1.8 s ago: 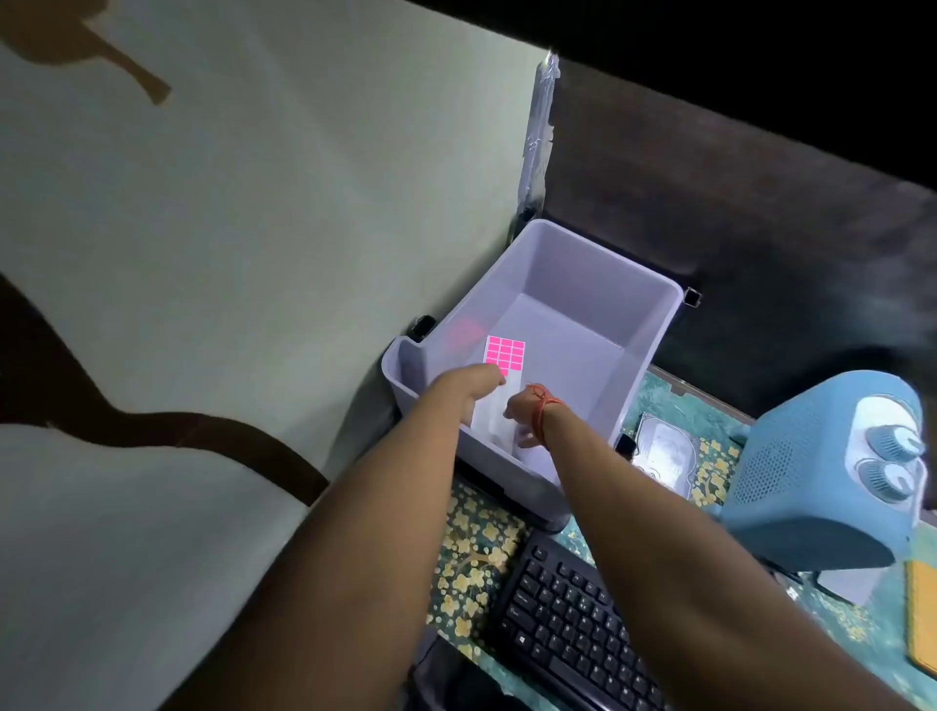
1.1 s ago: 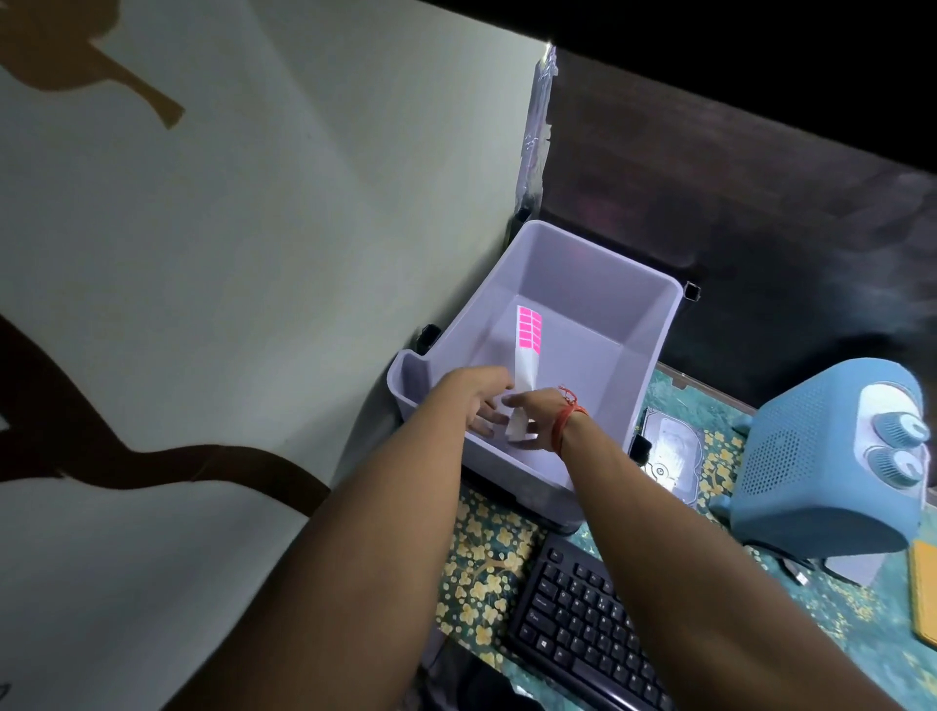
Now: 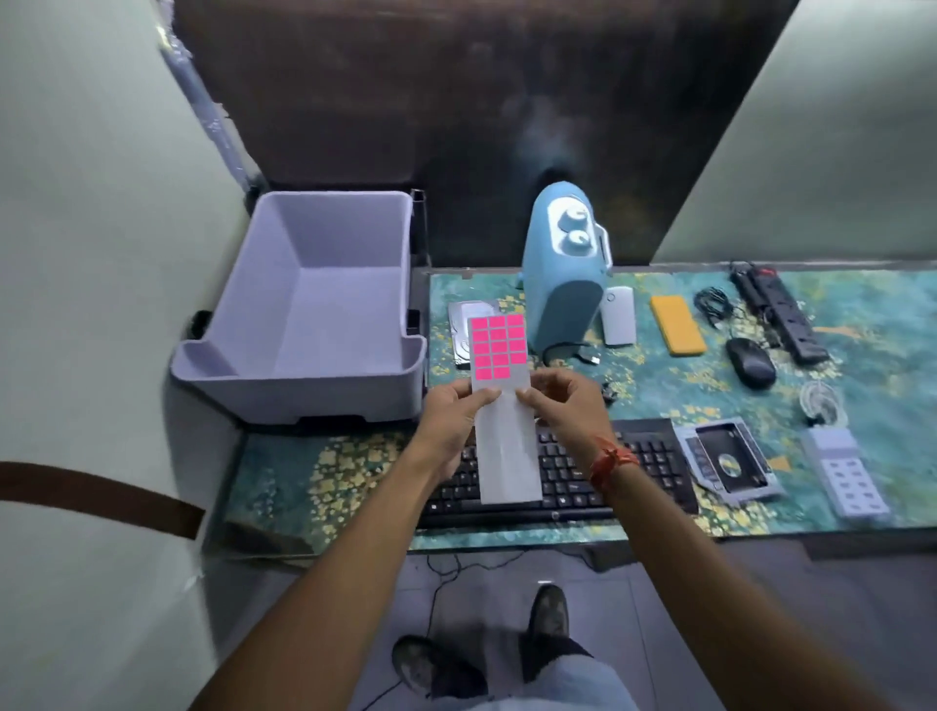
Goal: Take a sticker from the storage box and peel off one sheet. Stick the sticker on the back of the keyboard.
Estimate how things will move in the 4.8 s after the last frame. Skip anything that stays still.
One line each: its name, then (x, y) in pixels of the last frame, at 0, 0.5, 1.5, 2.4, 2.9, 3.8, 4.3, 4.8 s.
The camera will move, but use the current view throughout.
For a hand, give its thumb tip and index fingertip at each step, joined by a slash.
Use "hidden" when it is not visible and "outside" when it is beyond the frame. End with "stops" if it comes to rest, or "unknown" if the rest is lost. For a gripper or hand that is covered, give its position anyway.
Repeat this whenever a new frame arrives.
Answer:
sheet of pink stickers: (504, 409) (596, 419) (526, 403) (501, 363) stops
black keyboard: (556, 472) (556, 472) (556, 472) (535, 473) (549, 467) (531, 429) stops
small pink sticker: hidden hidden (607, 414) (605, 453) (632, 437) (553, 454) (540, 457) (535, 457)
left hand: (498, 392)/(506, 385) (589, 402)/(589, 390) (509, 393)/(503, 379) (539, 529)/(547, 422) (574, 489)/(548, 419) (567, 396)/(567, 434) (560, 387)/(561, 428) (565, 396)/(567, 431)
right hand: (519, 393)/(524, 388) (593, 393)/(592, 384) (612, 413)/(609, 422) (612, 457)/(606, 458) (641, 440)/(637, 437) (563, 455)/(559, 457) (536, 477)/(545, 452) (531, 496)/(548, 463)

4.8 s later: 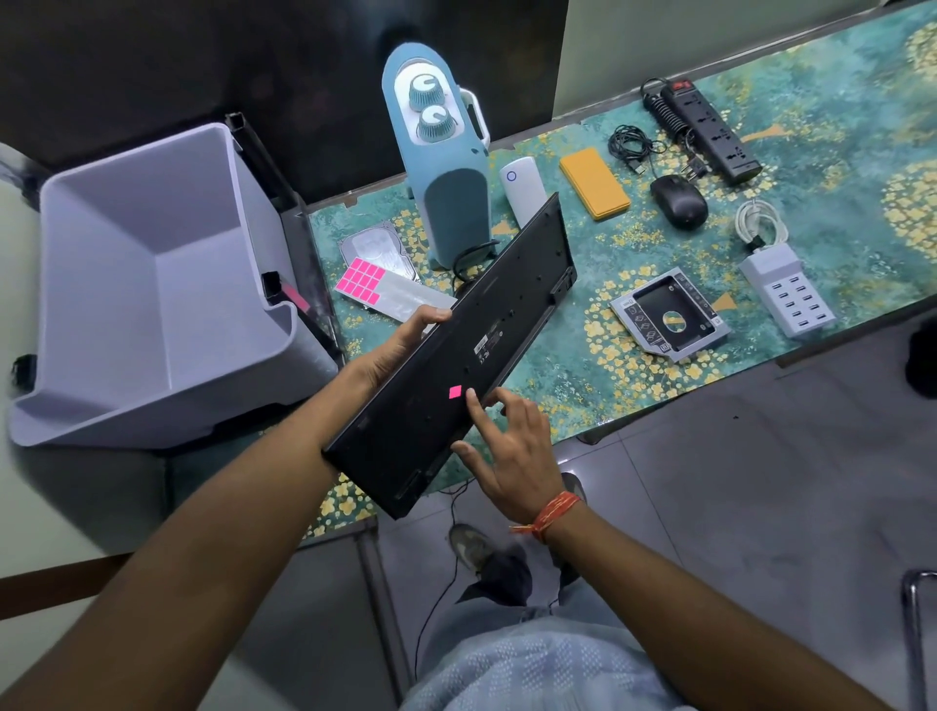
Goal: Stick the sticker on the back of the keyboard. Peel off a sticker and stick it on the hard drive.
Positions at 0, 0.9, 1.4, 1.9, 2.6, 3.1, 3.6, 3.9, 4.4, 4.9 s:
sheet of pink stickers: (397, 295) (397, 295) (395, 293) (496, 359) (528, 379) (473, 387) (445, 402) stops
black keyboard: (457, 353) (486, 391) stops
silver hard drive: (376, 254) (376, 254) (376, 254) (376, 254) (376, 254) (376, 254) (376, 254) (367, 257) (380, 284) (382, 285)
small pink sticker: hidden hidden hidden hidden (513, 339) (486, 331) (403, 283) (387, 266) (395, 279) (400, 232)
left hand: (463, 318)/(488, 349) (487, 459)/(464, 345) (419, 309)/(409, 310) (488, 392)/(490, 383) (511, 345)/(515, 341) (436, 374)/(442, 372) (385, 322)/(352, 310) (359, 283)/(335, 281) (364, 287)/(373, 298) (368, 294)/(376, 289)
right hand: (459, 435)/(475, 390) (546, 379)/(545, 410) (508, 341)/(504, 354) (509, 331)/(509, 338) (519, 344)/(514, 335) (483, 324)/(481, 332) (404, 278)/(412, 298) (388, 265)/(397, 283) (392, 276)/(393, 286) (404, 227)/(404, 234)

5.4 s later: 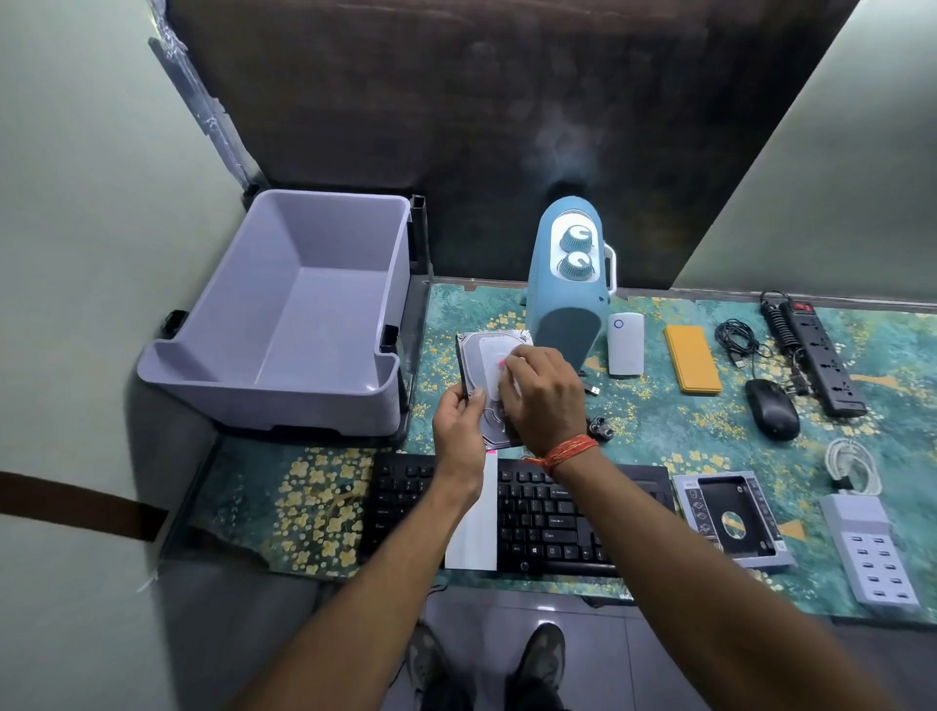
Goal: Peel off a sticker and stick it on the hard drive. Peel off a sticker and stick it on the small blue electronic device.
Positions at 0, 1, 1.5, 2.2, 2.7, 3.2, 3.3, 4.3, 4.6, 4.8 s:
sheet of pink stickers: (482, 507) (482, 507) (482, 507) (482, 507) (496, 470) (570, 479) (579, 480) (692, 496) (738, 508) (739, 473)
silver hard drive: (492, 387) (474, 390) (471, 351) stops
small pink sticker: (504, 364) (474, 373) (474, 341) stops
small pink sticker: hidden hidden hidden hidden hidden hidden hidden (720, 463) (744, 475) (755, 481)
left hand: (481, 396)/(486, 387) (458, 397)/(466, 390) (456, 362)/(462, 353) (449, 419)/(439, 397) (495, 440)/(488, 420) (580, 447)/(583, 436) (589, 450)/(594, 437) (678, 456)/(667, 435) (720, 465)/(675, 432) (693, 440)/(625, 402)
right hand: (508, 361)/(511, 373) (505, 379)/(500, 390) (487, 376)/(481, 364) (494, 415)/(512, 392) (522, 432)/(533, 412) (591, 443)/(593, 439) (602, 445)/(605, 439) (725, 467)/(722, 476) (747, 477)/(744, 490) (758, 485)/(756, 504)

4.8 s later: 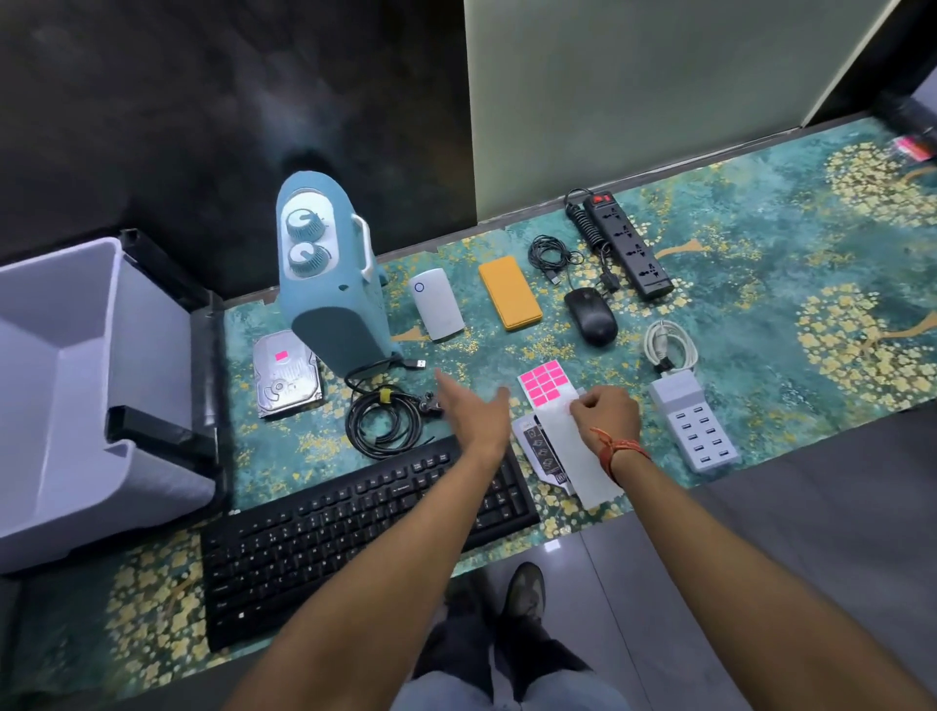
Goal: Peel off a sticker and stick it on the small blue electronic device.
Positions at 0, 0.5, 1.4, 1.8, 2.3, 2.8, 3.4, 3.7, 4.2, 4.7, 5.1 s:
small blue heater: (331, 273) (324, 261) (261, 303) (271, 290) (278, 284) (281, 278) (278, 266) (288, 255) (312, 257) (316, 266) (316, 266)
small pink sticker: (575, 402) (439, 338) (353, 273) (341, 265) (350, 270) (347, 263) hidden hidden hidden hidden hidden
left hand: (506, 386)/(436, 371) (381, 305)/(288, 324) (237, 349)/(266, 348) (243, 347)/(280, 338) (247, 343)/(292, 337) (247, 340)/(296, 339) (313, 299)/(258, 326) (352, 297)/(281, 320) (374, 307)/(296, 321) (453, 377)/(449, 372) (504, 383)/(504, 372)
right hand: (578, 404)/(582, 423) (440, 339)/(439, 354) (361, 269)/(358, 281) (343, 272)/(339, 274) (347, 264)/(367, 270) (349, 259)/(355, 274) (350, 303)/(354, 307) (359, 306)/(349, 315) (377, 317)/(366, 316) (520, 381)/(538, 359) (546, 394)/(565, 364)

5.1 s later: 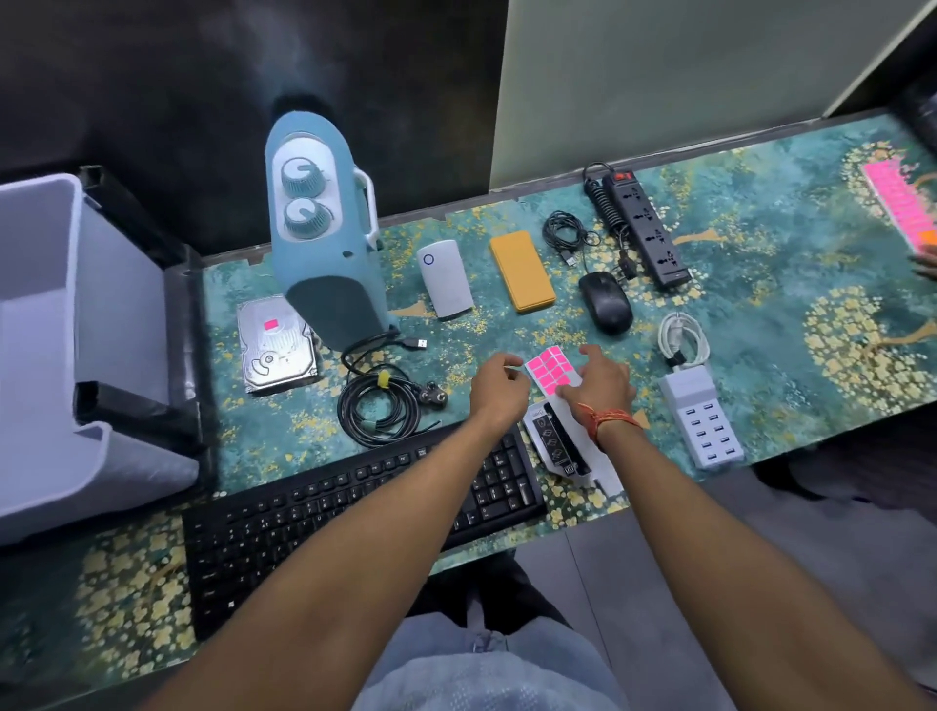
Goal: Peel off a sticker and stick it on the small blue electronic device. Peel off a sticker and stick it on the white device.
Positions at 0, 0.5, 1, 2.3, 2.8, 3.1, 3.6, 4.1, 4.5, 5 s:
sheet of pink stickers: (575, 418) (557, 406) (541, 406) (509, 426) stops
white power bank: (444, 277) (444, 277) (444, 277) (444, 278) (460, 278) (475, 279) (477, 291) (496, 288) (501, 283) (464, 289)
small pink sticker: hidden hidden (542, 364) (458, 275) (467, 279) (474, 282) (485, 287) (499, 282) (501, 279) (464, 286)
left hand: (520, 372)/(518, 359) (544, 363)/(545, 368) (541, 363)/(543, 369) (431, 287)/(406, 254) (452, 294)/(431, 248) (478, 303)/(454, 255) (481, 303)/(452, 264) (492, 297)/(468, 257) (495, 296)/(474, 256) (453, 303)/(422, 264)
right hand: (559, 383)/(580, 353) (545, 368)/(568, 351) (543, 366)/(545, 358) (456, 274)/(454, 282) (490, 269)/(483, 279) (497, 281)/(493, 289) (489, 285)/(491, 290) (493, 276)/(513, 271) (503, 270)/(521, 268) (479, 284)/(479, 279)

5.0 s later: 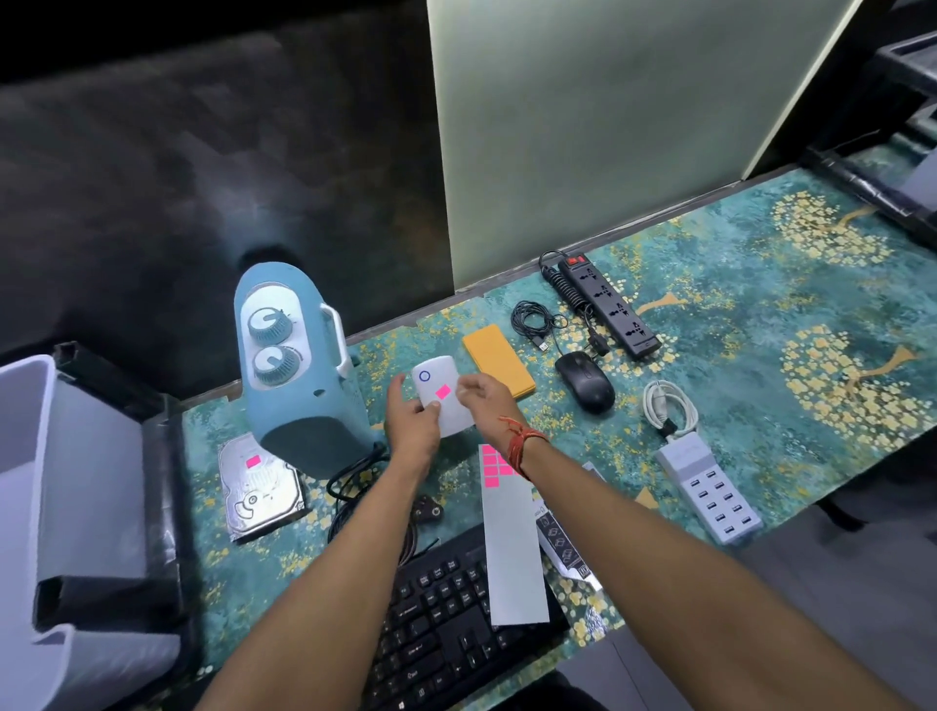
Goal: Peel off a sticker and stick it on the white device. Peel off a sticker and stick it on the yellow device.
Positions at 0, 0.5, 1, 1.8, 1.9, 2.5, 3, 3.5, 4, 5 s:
sheet of pink stickers: (511, 532) (511, 532) (519, 530) (523, 524) (527, 520) (518, 525) stops
yellow power bank: (499, 361) (499, 361) (499, 361) (499, 361) (499, 361) (499, 361) (499, 361) (500, 362) (509, 385) (530, 384)
small pink sticker: hidden hidden hidden hidden hidden (565, 431) (534, 390) (507, 375) (522, 372) hidden
left hand: (433, 410)/(398, 376) (420, 423)/(381, 392) (504, 499)/(491, 479) (506, 497)/(511, 479) (502, 500)/(508, 479) (498, 471)/(458, 462) (510, 380)/(472, 370) (513, 339)/(500, 345) (477, 348)/(535, 361) (495, 350)/(555, 358)
right hand: (456, 389)/(455, 382) (457, 384)/(459, 373) (515, 466)/(514, 455) (524, 468)/(523, 468) (530, 465)/(529, 466) (567, 429)/(568, 438) (532, 384)/(535, 394) (504, 376)/(503, 381) (528, 368)/(529, 375) (536, 371)/(544, 355)

